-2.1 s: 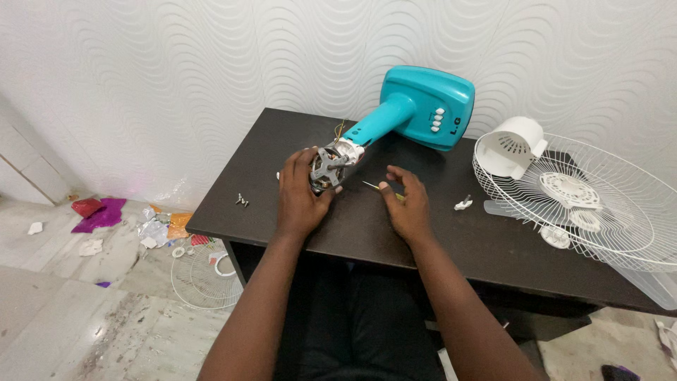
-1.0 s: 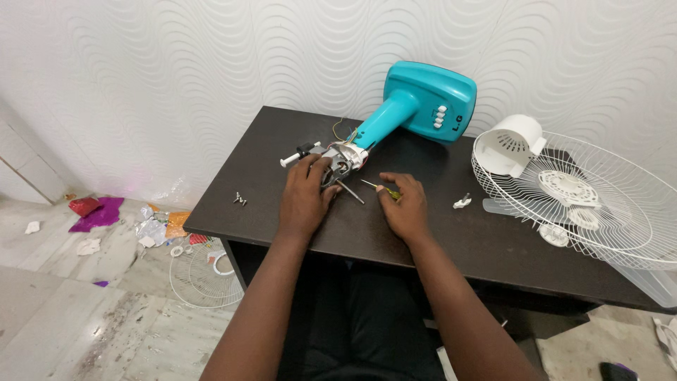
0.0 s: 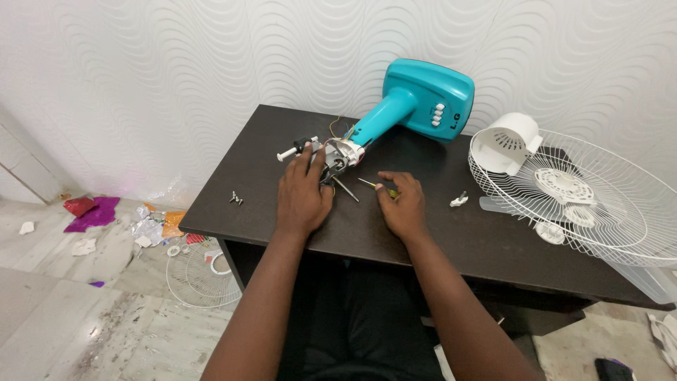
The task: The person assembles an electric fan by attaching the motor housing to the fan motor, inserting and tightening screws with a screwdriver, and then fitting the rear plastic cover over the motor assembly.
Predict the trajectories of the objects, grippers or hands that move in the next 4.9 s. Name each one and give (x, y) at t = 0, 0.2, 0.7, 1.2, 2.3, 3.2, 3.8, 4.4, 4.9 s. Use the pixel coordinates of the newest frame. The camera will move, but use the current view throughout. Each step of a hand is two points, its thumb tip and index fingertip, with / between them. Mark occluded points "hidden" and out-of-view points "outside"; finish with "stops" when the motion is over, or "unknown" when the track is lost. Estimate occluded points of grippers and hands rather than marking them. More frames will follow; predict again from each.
small white wing knob: (459, 200) (459, 200) (459, 200) hidden hidden (379, 145) (358, 118) (363, 125) (363, 125)
left hand: (324, 187)/(320, 149) (325, 187)/(320, 147) (355, 182)/(355, 153) (357, 184)/(355, 161) (353, 179)/(349, 157) (376, 151)/(375, 141) (353, 122)/(356, 114) (360, 133)/(367, 124) (357, 130)/(358, 107)
right hand: (379, 187)/(381, 175) (381, 185)/(383, 173) (399, 182)/(398, 172) (431, 186)/(446, 173) (444, 187)/(453, 179) (387, 153)/(392, 143) (414, 169)/(415, 168) (409, 173)/(410, 171) (407, 175)/(408, 174)

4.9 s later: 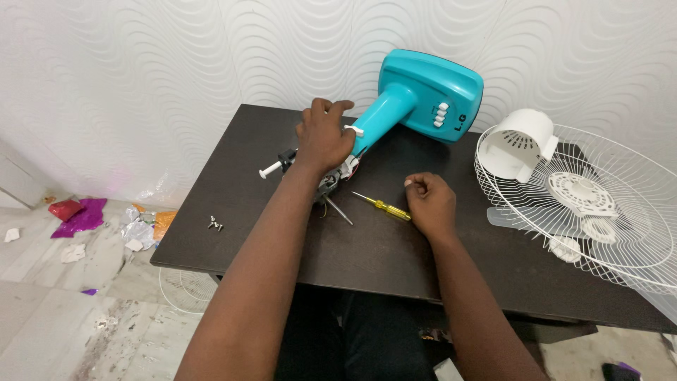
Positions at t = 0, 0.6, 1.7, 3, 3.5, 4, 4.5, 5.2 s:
left hand: (348, 134)/(348, 107) (357, 138)/(348, 111) (354, 138)/(358, 112) (347, 139)/(362, 106) (351, 140)/(359, 125) (356, 144)/(359, 136) (358, 134)/(361, 131) (343, 135)/(361, 118)

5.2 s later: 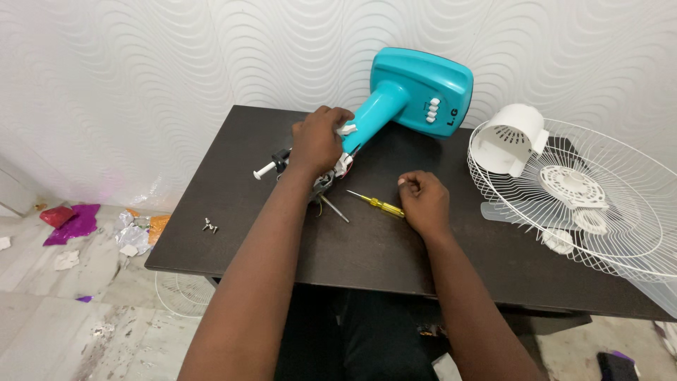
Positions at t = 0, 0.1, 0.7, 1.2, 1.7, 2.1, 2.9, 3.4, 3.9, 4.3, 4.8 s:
round white vented motor cover: (572, 187) (572, 187) (572, 187) (572, 187) (572, 187) (572, 187) (572, 187) (583, 180) (609, 183) (576, 155) (418, 143)
left hand: (333, 134)/(350, 118) (334, 136)/(349, 119) (335, 137)/(348, 122) (350, 129)/(361, 115) (434, 135)/(446, 123) (512, 147)/(526, 140) (533, 202)/(542, 186) (546, 210)/(551, 195) (570, 186)/(576, 172) (547, 148)/(538, 133) (397, 153)/(382, 141)
right hand: (401, 182)/(403, 179) (401, 181)/(403, 179) (406, 179)/(406, 174) (406, 176)/(408, 173) (467, 172)/(467, 167) (576, 182)/(580, 182) (594, 216)/(599, 182) (584, 212)/(589, 187) (620, 177)/(623, 180) (588, 155)/(602, 156) (428, 173)/(442, 162)

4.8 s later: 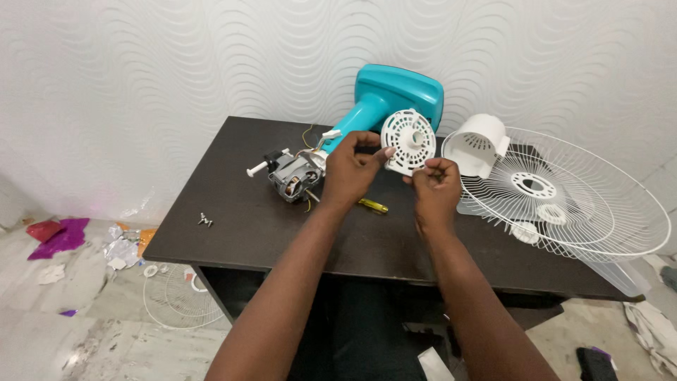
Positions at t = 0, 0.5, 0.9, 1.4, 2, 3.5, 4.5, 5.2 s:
round white vented motor cover: (408, 141) (338, 172) (327, 193) (330, 205) (329, 206) (311, 195) (308, 190) (305, 190)
left hand: (390, 151)/(378, 142) (330, 185)/(314, 159) (309, 183)/(307, 197) (314, 202)/(307, 205) (303, 194)/(263, 170) (299, 198)/(282, 182) (288, 185)/(279, 179) (197, 192)/(194, 192)
right hand: (416, 171)/(428, 161) (359, 193)/(369, 174) (356, 193)/(364, 173) (355, 202)/(355, 181) (356, 202)/(351, 183) (320, 206)/(327, 188) (321, 206)/(319, 192) (322, 208)/(317, 191)

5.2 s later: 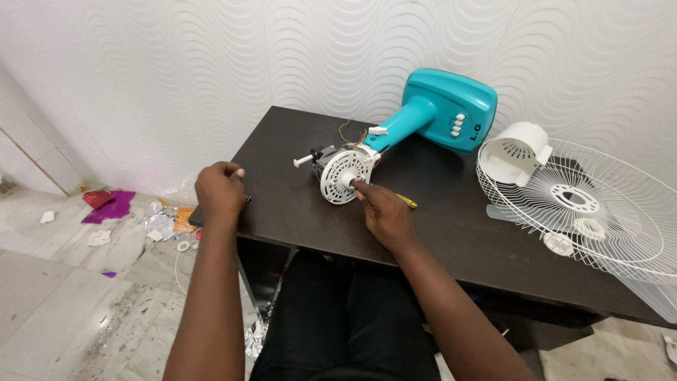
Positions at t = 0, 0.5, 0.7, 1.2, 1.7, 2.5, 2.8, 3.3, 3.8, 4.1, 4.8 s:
round white vented motor cover: (346, 177) (349, 179) (358, 179) (371, 172) (362, 169) (363, 168) (362, 167) (361, 166) (357, 165) (358, 154) (360, 153)
small metal screw: hidden hidden (265, 172) (276, 174) (303, 173) (357, 153) (354, 162) (353, 164) hidden hidden hidden
left hand: (241, 171)/(238, 172) (248, 176)/(240, 185) (267, 166)/(260, 175) (280, 168)/(272, 174) (304, 164)/(300, 166) (354, 159)/(356, 153) (350, 158)/(356, 157) (349, 162)/(359, 161) (354, 191)/(354, 164) (349, 169)/(351, 148) (347, 160)/(351, 149)
right hand: (358, 198)/(355, 181) (365, 192)/(363, 181) (372, 186)/(377, 181) (389, 151)/(392, 158) (373, 140)/(380, 144) (370, 147)/(373, 138) (370, 146)/(374, 138) (370, 147)/(374, 138) (365, 154)/(372, 134) stops

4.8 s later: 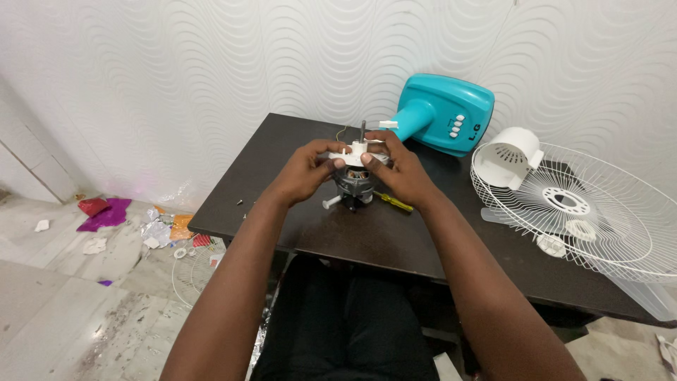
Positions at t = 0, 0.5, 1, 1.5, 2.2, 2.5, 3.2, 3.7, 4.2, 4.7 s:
yellow screwdriver: (389, 199) (389, 199) (389, 199) (389, 199) (389, 199) (389, 199) (389, 199) (385, 198) (383, 197) (415, 178)
round white vented motor cover: (355, 157) (358, 182) (364, 170) (367, 170) (365, 173) (366, 172) (357, 163) (353, 158) stops
left hand: (342, 163)/(346, 152) (348, 194)/(351, 186) (352, 175)/(353, 170) (353, 178)/(355, 170) (354, 186)/(354, 175) (371, 209)/(352, 170) (351, 198)/(339, 144) (357, 199)/(339, 158) (360, 200)/(310, 144) (358, 199)/(314, 148)
right hand: (365, 157)/(369, 139) (366, 189)/(368, 176) (375, 178)/(379, 163) (378, 184)/(390, 156) (376, 184)/(393, 153) (378, 185)/(395, 154) (357, 188)/(375, 158) (359, 190)/(387, 154) (398, 195)/(413, 176) (417, 171)/(422, 167)

